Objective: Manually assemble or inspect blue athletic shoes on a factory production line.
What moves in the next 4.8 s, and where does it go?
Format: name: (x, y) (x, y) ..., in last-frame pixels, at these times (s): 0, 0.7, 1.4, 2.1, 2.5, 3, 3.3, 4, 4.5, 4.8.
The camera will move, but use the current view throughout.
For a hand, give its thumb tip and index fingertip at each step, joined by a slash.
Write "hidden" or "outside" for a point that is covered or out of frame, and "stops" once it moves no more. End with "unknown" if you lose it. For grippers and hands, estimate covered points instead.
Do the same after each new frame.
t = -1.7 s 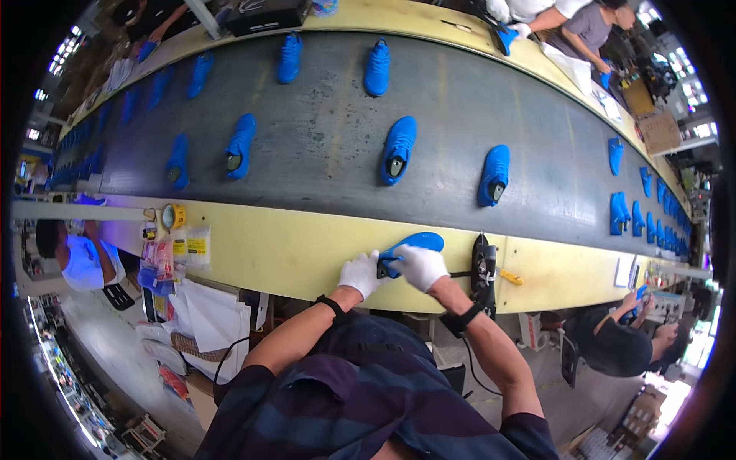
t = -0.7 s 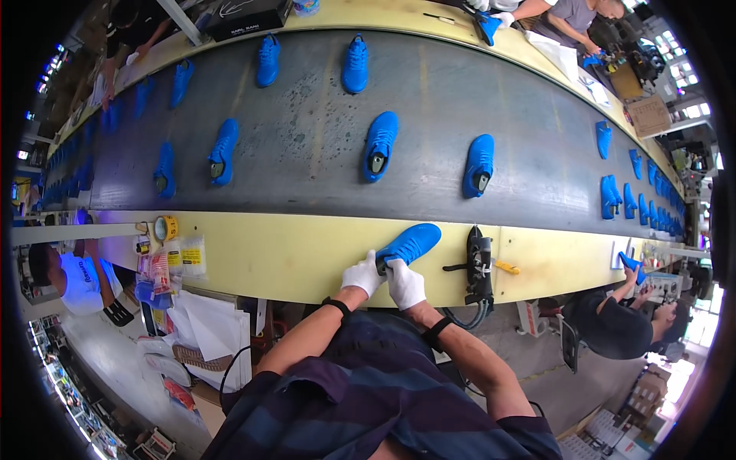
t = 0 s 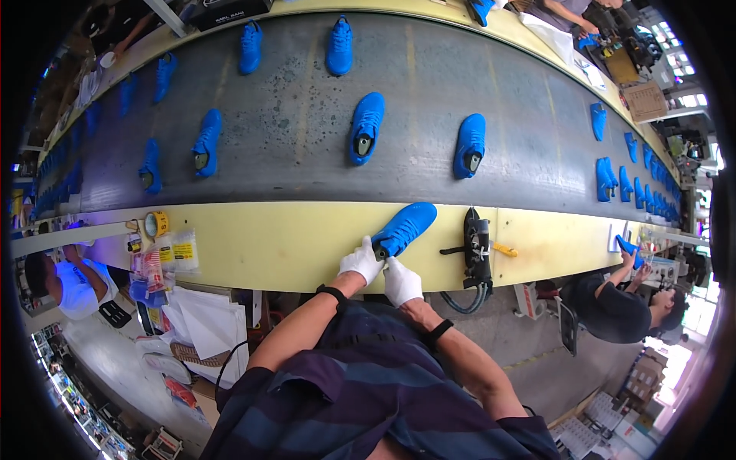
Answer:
blue athletic shoe: (403, 230) (391, 224) (387, 219) (385, 229) (370, 241) (357, 240) (373, 233) (376, 235) (317, 217) (290, 216)
black handheld iron with hose: (476, 247) (476, 247) (476, 247) (476, 247) (476, 247) (449, 242) (452, 244) (398, 256) (434, 240) (430, 239)
left hand: (388, 256)/(366, 243) (369, 257)/(353, 237) (355, 247)/(346, 235) (363, 251)/(364, 250) (373, 222)/(394, 245) (349, 218)/(373, 237) (376, 210)/(386, 228) (367, 216)/(393, 223) (298, 218)/(338, 220) (270, 228)/(320, 220)
right hand: (388, 271)/(389, 263) (364, 248)/(381, 248) (366, 248)/(369, 248) (390, 231)/(388, 236) (385, 233)/(376, 245) (440, 232)/(451, 230) (436, 240)/(446, 246) (382, 267)/(402, 267) (419, 234)/(432, 236) (420, 230)/(433, 232)

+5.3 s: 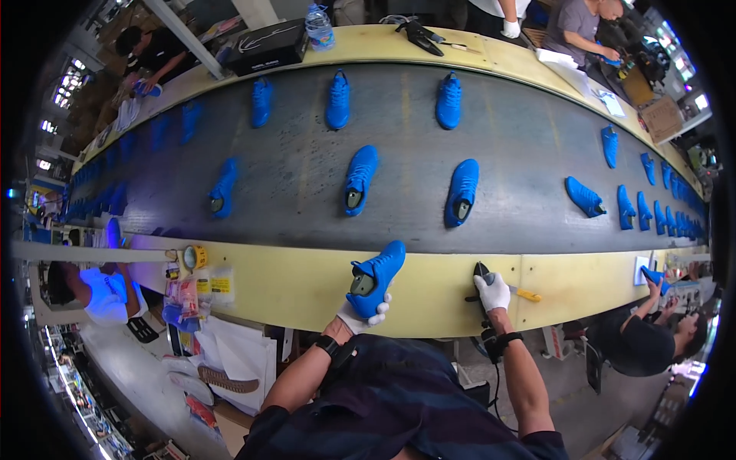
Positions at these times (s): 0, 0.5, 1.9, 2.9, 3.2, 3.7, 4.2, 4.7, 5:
blue athletic shoe: (375, 279) (395, 285) (403, 279) (408, 284) (399, 277) (279, 181) (268, 192) stops
blue athletic shoe: (359, 181) (359, 181) (359, 181) (359, 181) (359, 181) (364, 187) (355, 213) (420, 270) (408, 261)
black handheld iron with hose: (486, 287) (488, 289) (412, 295) (499, 293) stops
left hand: (360, 277)/(390, 281) (362, 304)/(353, 304) (390, 299)/(384, 297) (398, 304)/(395, 286) (395, 300)/(387, 274) (285, 209)/(270, 195) (336, 248)/(315, 220) (409, 294)/(400, 265) (403, 296)/(395, 279)
right hand: (478, 278)/(489, 280) (478, 277)/(490, 279) (395, 303)/(412, 303) (444, 281)/(457, 270) (401, 280)/(399, 281) (331, 198)/(353, 193) (340, 208)/(347, 204) (416, 297)/(426, 285) (395, 283)/(399, 287)

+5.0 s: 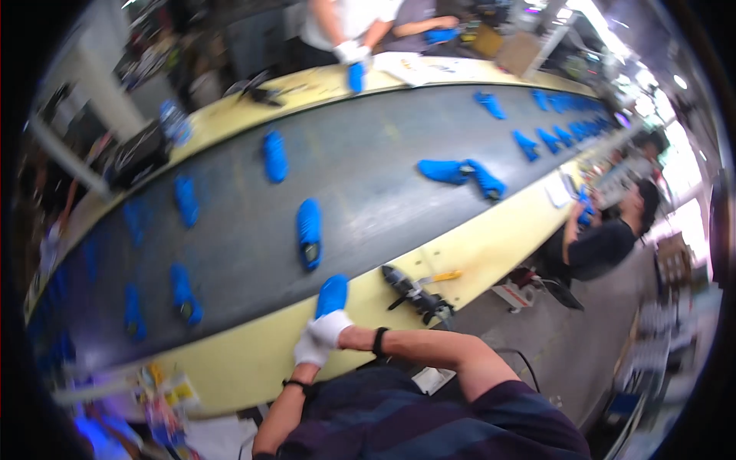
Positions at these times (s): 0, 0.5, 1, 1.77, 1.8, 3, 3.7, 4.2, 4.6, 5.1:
blue athletic shoe: (331, 301) (330, 295) (335, 295) (325, 303) (325, 303) (327, 313) stops
black handheld iron with hose: (414, 294) (414, 294) (414, 294) (414, 294) (414, 294) (414, 294) (394, 289) (343, 299) (339, 296) (340, 294)
left hand: (329, 335)/(316, 324) (331, 335)/(321, 325) (331, 326)/(317, 320) (337, 331)/(313, 328) (337, 331)/(314, 329) (334, 329)/(326, 322) (349, 340)/(311, 316) stops
right hand: (313, 328)/(321, 329) (319, 326)/(320, 324) (329, 328)/(328, 320) (344, 340)/(340, 329) (342, 339)/(338, 328) (327, 316)/(331, 318) (375, 288)/(384, 279) (326, 304)/(339, 296) (321, 302)/(335, 296) (320, 300)/(335, 294)

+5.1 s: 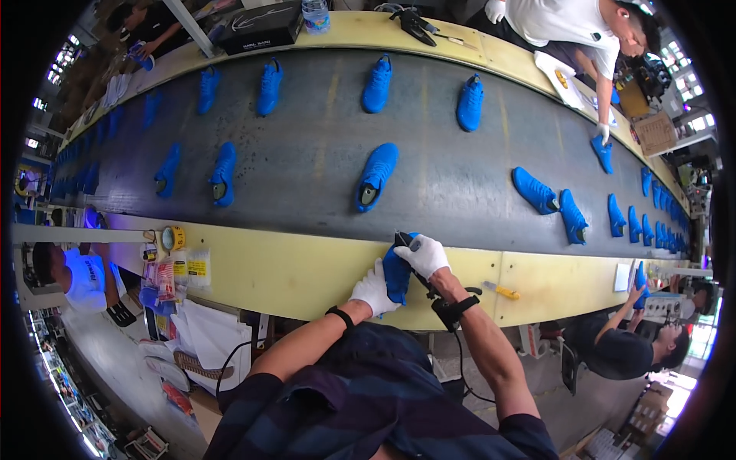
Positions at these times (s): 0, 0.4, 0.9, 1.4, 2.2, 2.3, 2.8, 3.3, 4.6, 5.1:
blue athletic shoe: (397, 271) (395, 269) (398, 266) (400, 266) (396, 276) (396, 275) (398, 274) (402, 273) (385, 262) (378, 262)
black handheld iron with hose: (417, 254) (418, 253) (472, 312) (534, 356) (418, 259) (418, 259) (428, 259) (431, 262) (400, 284) (432, 298)
left hand: (400, 301)/(375, 258) (397, 302)/(374, 256) (394, 302)/(374, 261) (394, 303)/(376, 257) (396, 305)/(377, 275) (395, 306)/(376, 275) (398, 306)/(379, 276) (399, 304)/(380, 275) (372, 293)/(369, 288) (365, 292)/(365, 285)
right hand: (396, 250)/(411, 251) (396, 248)/(412, 250) (460, 307)/(470, 311) (541, 346)/(552, 335) (404, 264)/(417, 262) (404, 263)/(416, 262) (411, 261)/(422, 260) (416, 259)/(423, 258) (383, 289)/(397, 288) (408, 299)/(421, 295)

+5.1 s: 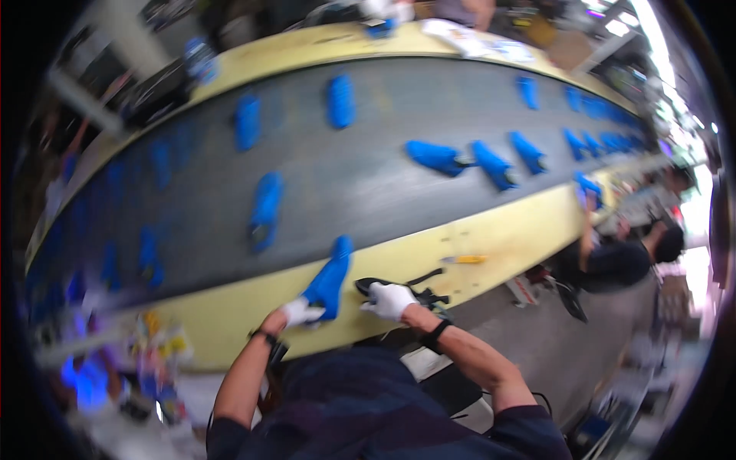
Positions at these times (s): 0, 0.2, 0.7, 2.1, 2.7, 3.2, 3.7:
blue athletic shoe: (328, 279) (327, 281) (339, 279) (335, 284) (331, 292) (300, 281) (311, 297)
black handheld iron with hose: (389, 294) (415, 263) (425, 262) stops
left hand: (325, 312)/(325, 305) (319, 317)/(315, 309) (327, 320)/(323, 301) (328, 268)/(346, 282) (323, 276)/(339, 278) (303, 288)/(320, 280) (300, 278)/(328, 292)
right hand: (365, 304)/(377, 296) (390, 259)/(403, 253) (320, 275)/(327, 280) (350, 276)/(352, 267) (346, 288)/(344, 280) (349, 315)/(329, 302) (365, 306)/(355, 299)

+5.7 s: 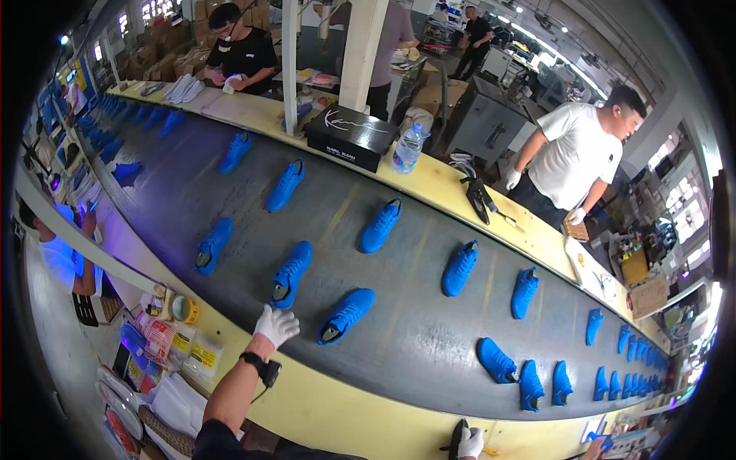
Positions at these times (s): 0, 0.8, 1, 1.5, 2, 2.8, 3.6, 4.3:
blue athletic shoe: (346, 315) (349, 335) (387, 389) (408, 421) (401, 421) (403, 416) (404, 417) (393, 415)
black handheld iron with hose: (461, 440) (460, 434) (455, 436) (456, 432) (431, 420) (417, 430) (444, 428) (446, 436)
left hand: (258, 307)/(276, 311) (357, 356)/(339, 333) (383, 409)/(377, 385) (385, 441)/(382, 414) (386, 441)/(378, 418) (388, 438)/(370, 435) (390, 439)/(371, 438) (381, 424)/(381, 419)
right hand: (460, 423)/(463, 423) (467, 425)/(469, 426) (459, 423)/(464, 426) (455, 426)/(462, 425) (422, 416)/(428, 417) (413, 435)/(419, 439) (441, 428)/(445, 430) (409, 414)/(403, 417)

